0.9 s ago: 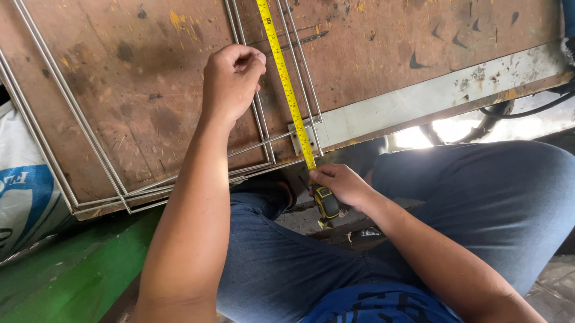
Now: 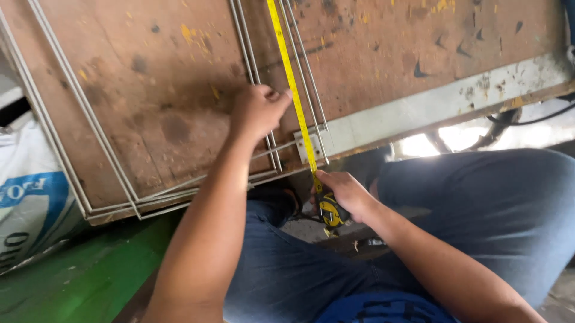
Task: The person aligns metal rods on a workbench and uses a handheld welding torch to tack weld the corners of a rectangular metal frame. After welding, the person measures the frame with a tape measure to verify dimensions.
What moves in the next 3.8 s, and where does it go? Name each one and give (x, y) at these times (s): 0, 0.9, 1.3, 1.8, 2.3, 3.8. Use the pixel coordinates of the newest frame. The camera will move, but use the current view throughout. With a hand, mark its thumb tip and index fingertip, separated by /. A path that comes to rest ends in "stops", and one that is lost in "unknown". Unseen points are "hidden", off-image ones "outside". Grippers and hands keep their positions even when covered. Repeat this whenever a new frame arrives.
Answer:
left hand: (286, 94)/(279, 101) (290, 99)/(293, 99) (291, 100)/(294, 101) (294, 102)/(296, 103) (315, 97)/(305, 75) (318, 109)/(303, 70)

